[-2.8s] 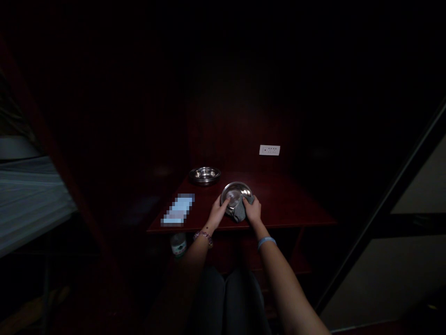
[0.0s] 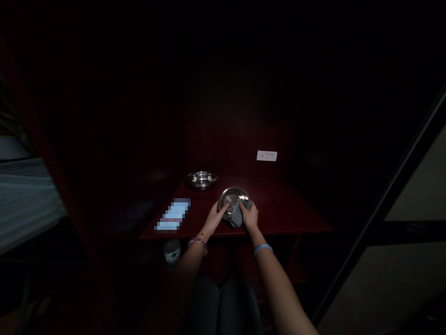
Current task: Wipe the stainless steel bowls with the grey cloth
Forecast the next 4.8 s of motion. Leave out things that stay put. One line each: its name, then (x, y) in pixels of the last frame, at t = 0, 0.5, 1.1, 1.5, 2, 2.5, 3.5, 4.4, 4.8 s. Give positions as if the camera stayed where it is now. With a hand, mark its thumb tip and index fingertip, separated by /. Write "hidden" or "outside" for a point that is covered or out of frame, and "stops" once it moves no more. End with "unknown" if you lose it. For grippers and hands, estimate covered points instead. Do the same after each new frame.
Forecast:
stainless steel bowl: (234, 204) (238, 202) (244, 199) (242, 200) (240, 201) (239, 200) (234, 203) stops
right hand: (242, 203)/(244, 203) (245, 201)/(246, 202) (252, 200)/(252, 201) (250, 200)/(250, 200) (249, 201)/(248, 202) (248, 201)/(248, 202) stops

